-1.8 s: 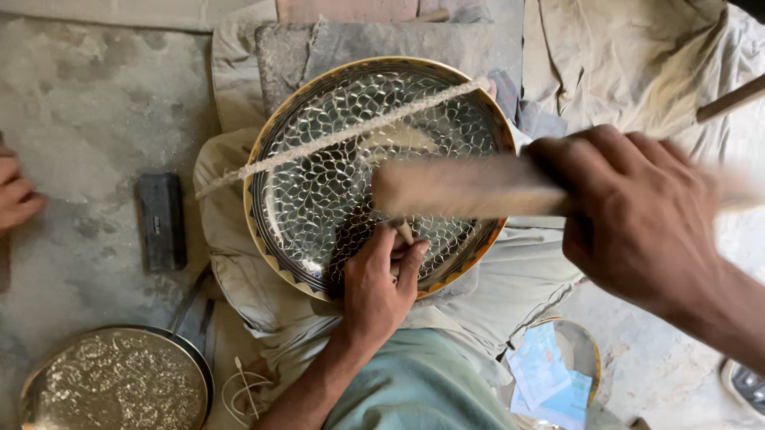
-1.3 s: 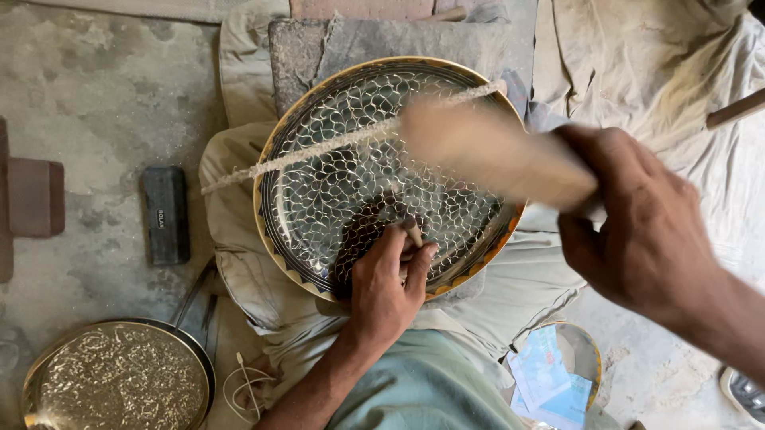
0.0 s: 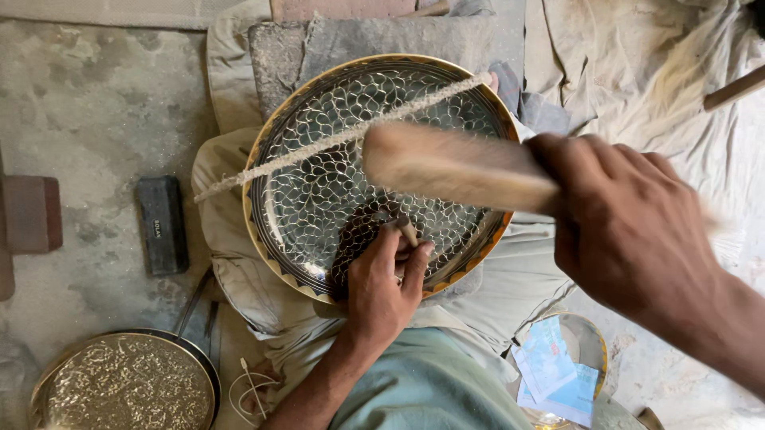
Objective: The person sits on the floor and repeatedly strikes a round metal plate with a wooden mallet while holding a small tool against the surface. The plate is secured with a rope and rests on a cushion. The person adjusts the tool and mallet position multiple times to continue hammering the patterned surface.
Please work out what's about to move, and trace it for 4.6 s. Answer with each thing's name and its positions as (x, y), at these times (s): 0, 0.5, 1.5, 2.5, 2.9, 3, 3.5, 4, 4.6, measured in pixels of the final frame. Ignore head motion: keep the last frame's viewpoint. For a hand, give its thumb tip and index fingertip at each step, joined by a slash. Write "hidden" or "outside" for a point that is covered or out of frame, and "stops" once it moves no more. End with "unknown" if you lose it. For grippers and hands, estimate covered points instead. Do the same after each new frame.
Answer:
wooden mallet: (520, 176) (560, 190) (543, 127) (589, 178) (604, 223) (573, 197) (602, 233) (594, 236) (574, 218)
small chisel punch: (409, 234) (402, 241) (412, 237) (450, 230) (453, 231) (450, 230) (447, 233) stops
left hand: (430, 246)/(416, 243) (423, 246)/(412, 242) (435, 251)/(419, 249) (460, 252)/(453, 223) (463, 252)/(453, 226) (458, 250)/(448, 228) (455, 253)/(450, 228) stops
right hand: (557, 190)/(542, 151) (590, 201)/(567, 146) (572, 213)/(575, 134) (633, 220)/(628, 156) (614, 236)/(613, 193) (609, 239)/(598, 189) (611, 233)/(578, 201) (608, 241)/(578, 206) (606, 251)/(610, 206)

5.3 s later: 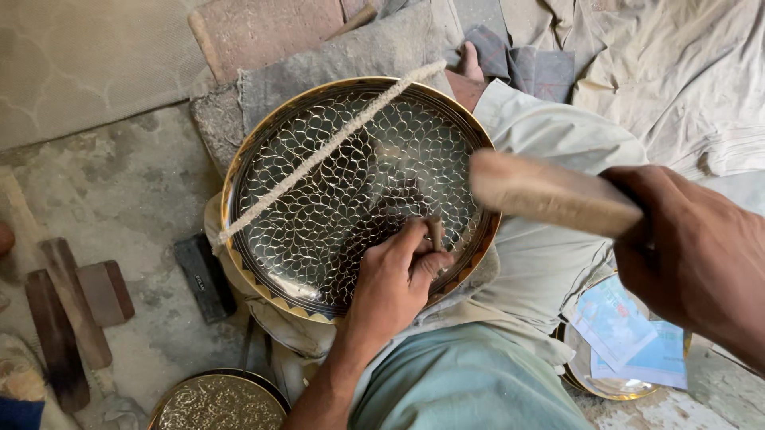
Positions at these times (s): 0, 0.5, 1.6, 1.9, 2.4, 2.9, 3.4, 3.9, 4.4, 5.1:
wooden mallet: (580, 203) (558, 176) (610, 232) (600, 233) (568, 212) (597, 268) (593, 270) (579, 240) (604, 230) (666, 249)
small chisel punch: (436, 235) (439, 232) (438, 243) (439, 244) (438, 249) (438, 256) (438, 261) (441, 261) (441, 265) (229, 284)
left hand: (450, 252)/(442, 232) (449, 252)/(438, 229) (446, 260)/(439, 228) (447, 265)/(445, 233) (447, 271)/(444, 241) (446, 273)/(438, 246) (445, 280)/(441, 253) (439, 281)/(437, 258) (432, 284)/(438, 265) (261, 282)/(242, 268)
right hand: (622, 228)/(611, 172) (609, 202)/(584, 153) (618, 240)/(592, 199) (613, 246)/(583, 222) (601, 249)/(596, 189) (609, 288)/(590, 246) (604, 281)/(576, 240) (584, 286)/(588, 231) (604, 271)/(616, 222) (617, 265)/(648, 247)

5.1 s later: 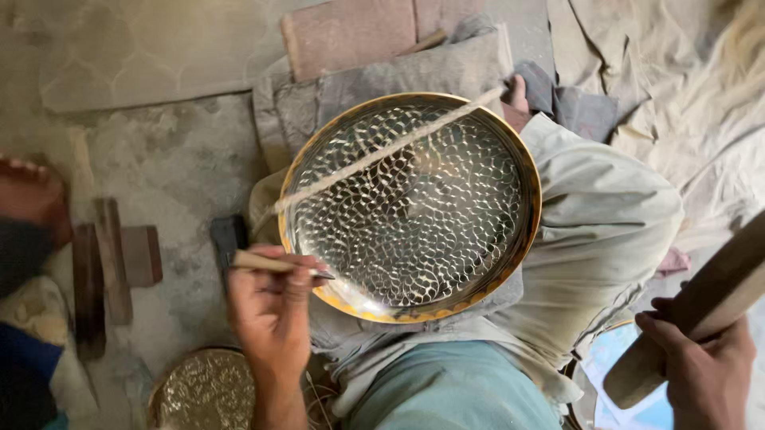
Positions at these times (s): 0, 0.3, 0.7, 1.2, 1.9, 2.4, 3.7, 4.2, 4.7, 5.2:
wooden mallet: (699, 311) (672, 282) (648, 235) (570, 197) (519, 177) (561, 189) (621, 231) (618, 229) (619, 247) (636, 219)
small chisel punch: (277, 265) (289, 290) (387, 234) (410, 229) (407, 228) (409, 227) hidden hidden (377, 250) (407, 231)
left hand: (306, 269)/(290, 253) (323, 293)/(293, 275) (413, 248)/(398, 229) (428, 244)/(414, 229) (426, 242)/(410, 233) (419, 240)/(406, 232) outside/(18, 91) outside (376, 275)/(371, 261) (421, 248)/(407, 227)
right hand: (645, 318)/(679, 306) (617, 304)/(647, 281) (602, 272)/(628, 247) (591, 211)/(583, 160) (567, 205)/(539, 143) (566, 190)/(538, 154) (589, 255)/(598, 233) (587, 264)/(594, 242) (587, 274)/(593, 248) (586, 273)/(621, 225)

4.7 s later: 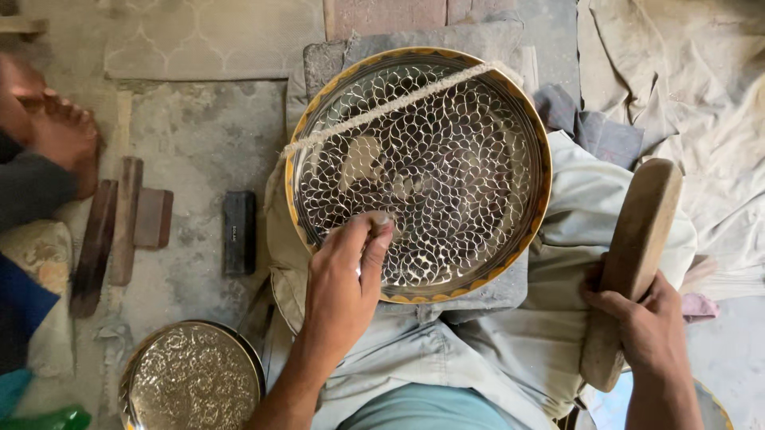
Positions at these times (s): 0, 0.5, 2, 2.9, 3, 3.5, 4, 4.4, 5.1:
wooden mallet: (631, 269) (648, 222) (522, 170) (555, 177) (560, 129) (568, 186) (560, 198) (572, 208) (567, 222)
small chisel punch: (380, 227) (413, 211) (414, 213) (415, 221) (414, 214) (412, 225) (420, 219) (421, 228) (424, 225)
left hand: (376, 251)/(373, 238) (425, 230)/(413, 206) (429, 227)/(417, 205) (432, 227)/(418, 220) (432, 227)/(419, 215) (433, 229)/(422, 206) (431, 230)/(421, 212) (433, 232)/(428, 218) (429, 231)/(423, 212)
right hand: (595, 294)/(603, 269) (592, 276)/(632, 230) (582, 208)/(579, 132) (601, 203)/(564, 137) (584, 195)/(588, 114) (594, 194)/(545, 144) (619, 233)/(583, 174) (607, 236)/(573, 173) (604, 245)/(586, 194)

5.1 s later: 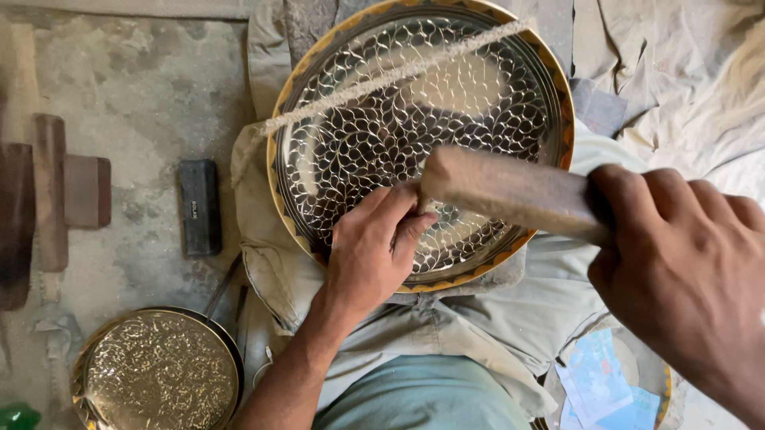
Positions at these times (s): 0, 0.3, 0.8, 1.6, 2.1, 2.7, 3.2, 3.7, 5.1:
wooden mallet: (580, 207) (607, 175) (683, 115) (580, 164) (639, 140) (632, 149) (621, 171) (598, 122) (564, 87)
small chisel punch: (423, 205) (389, 181) (431, 196) (442, 196) (444, 197) (445, 197) (423, 179) (428, 188) (391, 205)
left hand: (428, 212)/(423, 192) (409, 197)/(398, 172) (433, 217)/(438, 187) (440, 220)/(445, 187) (439, 217)/(444, 189) (438, 216)/(453, 185) (435, 204)/(429, 172) (438, 211)/(430, 182) (406, 214)/(394, 198)
right hand: (617, 232)/(606, 178) (639, 219)/(652, 165) (602, 203)/(635, 147) (605, 205)/(613, 154) (605, 200)/(617, 153) (611, 192)/(632, 152) (630, 218)/(652, 160) (615, 188)/(631, 123) (564, 195)/(591, 93)

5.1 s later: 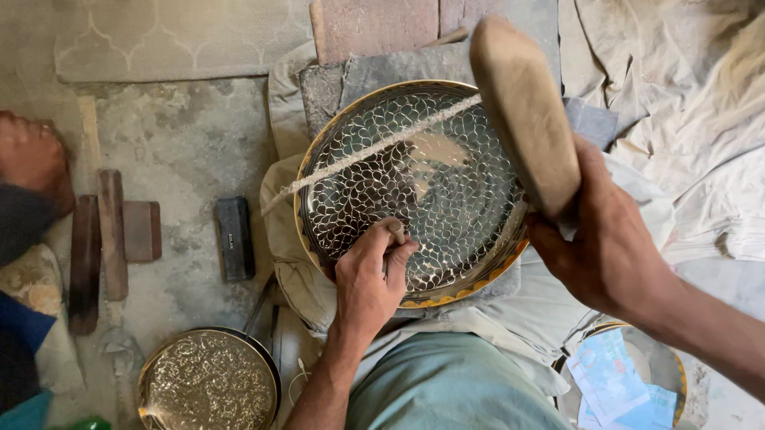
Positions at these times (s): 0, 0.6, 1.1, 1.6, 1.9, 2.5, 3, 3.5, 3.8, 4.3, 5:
wooden mallet: (534, 131) (558, 199) (559, 244) (553, 209) (553, 205) (516, 198) (510, 198) (521, 199) (481, 191) (492, 200) (623, 268)
small chisel punch: (398, 234) (399, 237) hidden hidden hidden (392, 239) (393, 238) (393, 239) (395, 239) (397, 240) (289, 230)
left hand: (411, 241)/(400, 229) (415, 243)/(403, 231) (403, 249)/(396, 233) (410, 250)/(392, 228) (409, 250)/(397, 233) (410, 249)/(395, 245) (409, 248)/(395, 243) (410, 248)/(397, 245) (412, 250)/(397, 242) (412, 251)/(398, 237) (314, 244)/(299, 235)
right hand: (542, 221)/(558, 134) (562, 206)/(510, 167) (559, 253)/(538, 194) (525, 202)/(493, 172) (555, 205)/(504, 174) (551, 209)/(516, 157) (534, 210)/(504, 159) (531, 204)/(504, 164) (521, 218)/(503, 154) (535, 227)/(512, 160) (584, 285)/(614, 272)

